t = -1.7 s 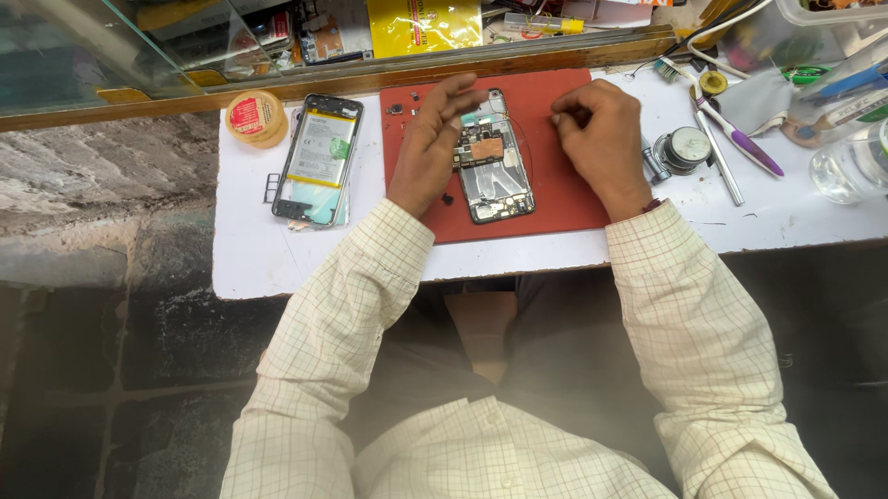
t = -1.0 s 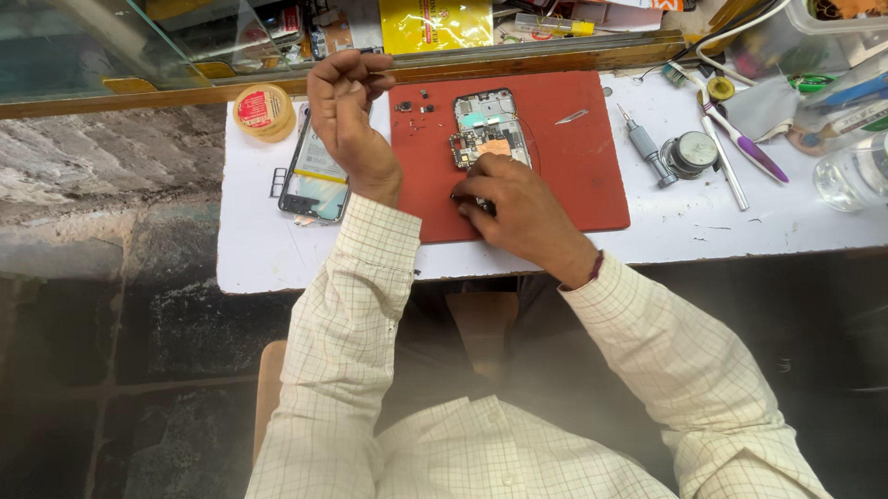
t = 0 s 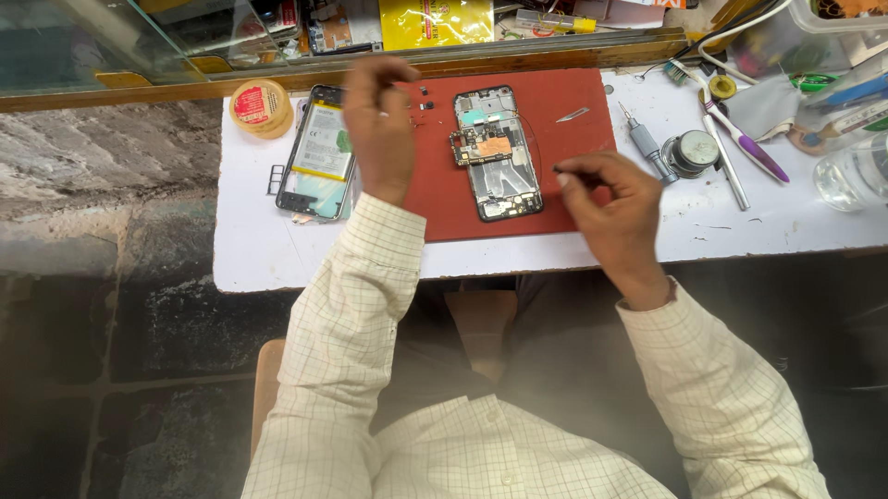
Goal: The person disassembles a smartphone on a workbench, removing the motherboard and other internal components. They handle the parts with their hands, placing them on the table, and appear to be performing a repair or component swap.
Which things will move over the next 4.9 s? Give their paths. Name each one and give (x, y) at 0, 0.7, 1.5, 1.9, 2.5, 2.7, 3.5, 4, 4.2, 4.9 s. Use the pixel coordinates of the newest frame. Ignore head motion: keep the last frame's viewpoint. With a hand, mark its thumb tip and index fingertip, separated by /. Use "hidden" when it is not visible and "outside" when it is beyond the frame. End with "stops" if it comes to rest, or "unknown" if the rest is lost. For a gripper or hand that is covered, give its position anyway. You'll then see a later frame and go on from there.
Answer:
phone motherboard with copper shield: (481, 144) (491, 148) (494, 158) (492, 157) (491, 154) (494, 160) (516, 153) (521, 155) (522, 155) (526, 165)
small black camera module: (559, 171) (577, 166) (485, 73) (443, 89) stops
left hand: (402, 91)/(409, 73) (492, 168)/(470, 131) (494, 166)/(491, 135) (498, 168)/(492, 138) (503, 168)/(494, 135) (497, 170)/(498, 134) (501, 149)/(505, 129) (501, 150)/(509, 130) (501, 151)/(509, 131) (509, 163)/(516, 143)
right hand: (562, 176)/(560, 166) (582, 172)/(584, 161) (495, 71)/(488, 62) (453, 71)/(443, 73) (445, 70)/(442, 63) (505, 37)/(504, 26) (566, 147)/(561, 135) (555, 161)/(553, 133) (551, 164)/(550, 135) (548, 164)/(547, 154)

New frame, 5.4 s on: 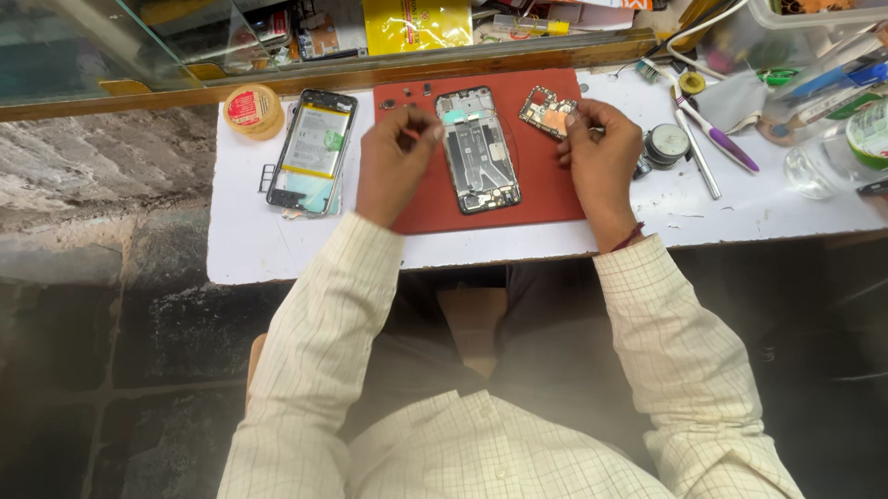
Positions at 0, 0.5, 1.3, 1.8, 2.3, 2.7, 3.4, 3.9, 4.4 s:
phone motherboard with copper shield: (549, 112) (542, 131) stops
opened phone chassis: (477, 150) (473, 157) (478, 166) (483, 167) stops
thin black antenna cable: (516, 150) (509, 154) (505, 158) (516, 160) (510, 141) (540, 171) (548, 182) (553, 162) (544, 161)
left hand: (440, 130)/(438, 127) (485, 230)/(467, 188) (480, 227)/(475, 204) (479, 229)/(474, 206) (478, 228)/(470, 201) (479, 226)/(472, 202) (481, 225)/(473, 201) (452, 191)/(452, 164) (447, 161)/(443, 152)
right hand: (571, 116)/(572, 106) (509, 153)/(523, 151) (498, 153)/(517, 163) (514, 154)/(532, 154) (503, 125)/(523, 133) (560, 126)/(563, 138) (565, 154)/(584, 144) (530, 210)/(537, 192) (532, 210)/(534, 194)

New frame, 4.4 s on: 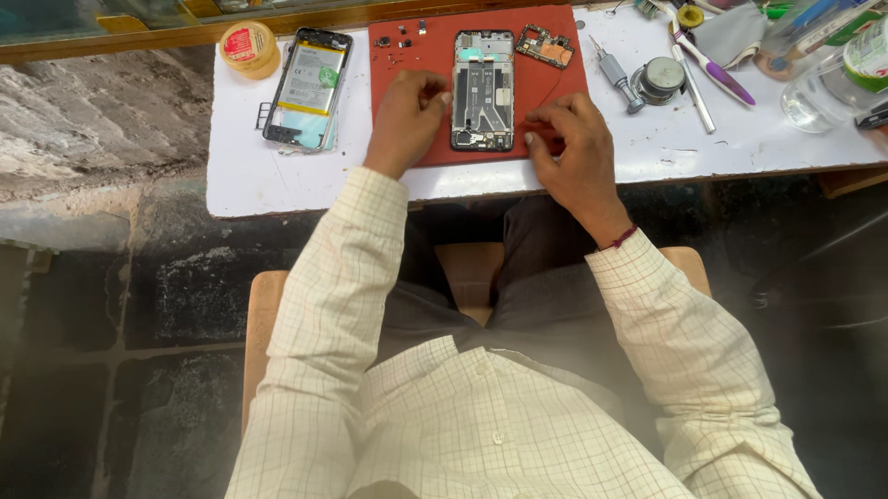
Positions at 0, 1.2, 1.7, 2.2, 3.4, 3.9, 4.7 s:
opened phone chassis: (483, 90) (484, 83) (495, 79) (487, 72) (486, 76) (492, 45) (472, 110)
black loudspeaker module: (466, 140) (466, 140) (466, 140) (469, 143) (469, 172) (414, 85) (306, 86)
left hand: (446, 93)/(441, 84) (464, 24)/(452, 9) (472, 77)/(470, 58) (461, 73)/(457, 59) (465, 76)/(458, 59) (453, 69)/(471, 62) (459, 69)/(460, 51)
right hand: (530, 136)/(532, 118) (506, 166)/(512, 136) (489, 165)/(498, 128) (470, 144)/(472, 134) (473, 202)/(471, 182) (412, 98)/(403, 85) (445, 19)/(436, 5)

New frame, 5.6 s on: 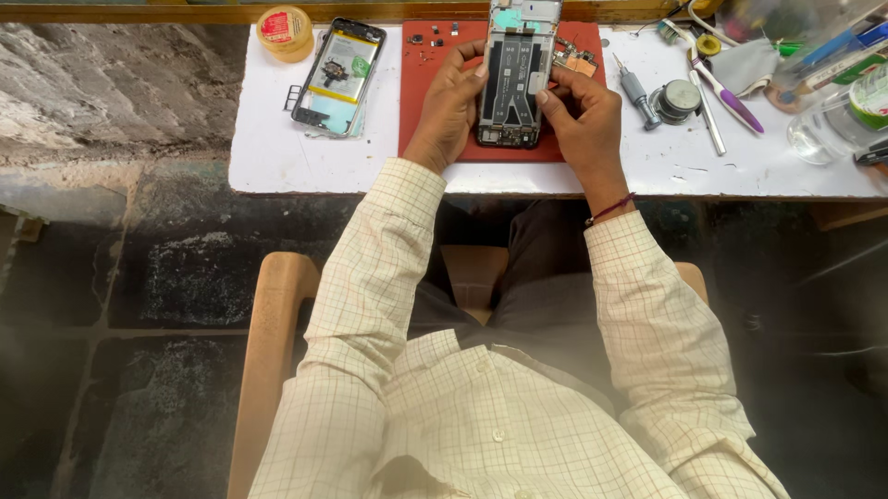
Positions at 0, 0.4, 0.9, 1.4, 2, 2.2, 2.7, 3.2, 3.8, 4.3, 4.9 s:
left hand: (488, 64)/(490, 47) (496, 77)/(488, 47) (495, 77)/(487, 44) (497, 79)/(489, 43) (494, 76)/(488, 47) (488, 58)/(487, 46) (502, 15)/(504, 20) (499, 16)/(503, 22) (494, 19)/(502, 27) (479, 57)/(496, 48) (483, 69)/(498, 61)
right hand: (539, 93)/(542, 69) (538, 93)/(542, 70) (540, 92)/(545, 68) (542, 93)/(547, 70) (540, 95)/(545, 72) (541, 97)/(544, 77) (541, 99)/(545, 76) (540, 101)/(544, 83) stops

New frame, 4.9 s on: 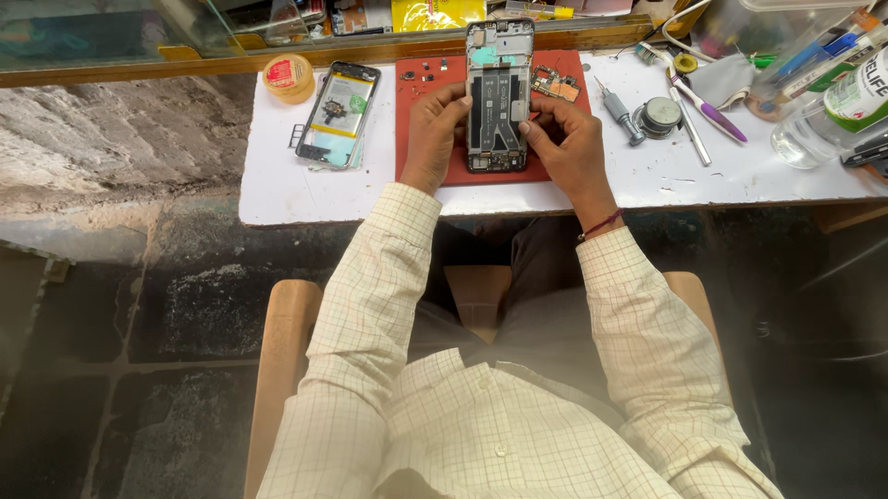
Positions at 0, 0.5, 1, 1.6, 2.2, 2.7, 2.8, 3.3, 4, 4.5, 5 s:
phone motherboard with copper shield: (555, 85) (555, 85) (555, 85) (553, 85) (570, 80) (651, 54) (657, 56) (647, 58) (539, 100) (497, 116) (499, 120)
opened phone chassis: (498, 96) (495, 96) (482, 86) (480, 96) (480, 98) (505, 89) (514, 82) (516, 67) (507, 71) stops
left hand: (467, 95)/(482, 87) (464, 95)/(479, 92) (452, 87)/(466, 80) (454, 86)/(456, 71) (459, 91)/(455, 70) (489, 97)/(494, 76) (506, 96)/(501, 69) (545, 84)/(511, 67) (496, 105)/(507, 105) (474, 118)/(470, 84) (491, 124)/(484, 113)
right hand: (522, 125)/(524, 109) (520, 127)/(523, 111) (559, 105)/(557, 106) (564, 89)/(575, 77) (568, 85)/(578, 43) (645, 69)/(670, 34) (650, 68)/(677, 36) (643, 66)/(657, 48) (547, 103)/(547, 93) (514, 126)/(526, 91) (510, 125)/(520, 114)

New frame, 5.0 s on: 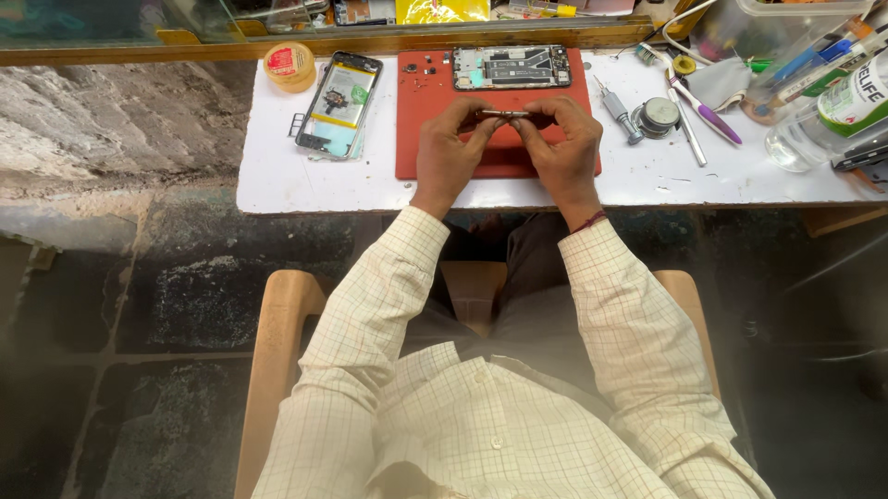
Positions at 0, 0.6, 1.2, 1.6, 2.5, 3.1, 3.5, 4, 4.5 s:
phone motherboard with copper shield: (505, 115) (506, 119) (510, 116) (510, 116) (519, 118) (520, 118) stops
left hand: (497, 119)/(490, 107) (496, 121)/(485, 117) (502, 120)/(491, 97) (507, 121)/(496, 100) (513, 120)/(502, 109) (513, 121)/(502, 111) (515, 119)/(501, 96) (503, 117)/(501, 98) (508, 121)/(503, 91)
right hand: (515, 120)/(526, 110) (518, 120)/(531, 115) (517, 118)/(527, 103) (522, 117)/(528, 102) (528, 120)/(537, 109) (526, 119)/(537, 109) (530, 117)/(539, 104) (536, 114)/(542, 98) (535, 114)/(544, 99)

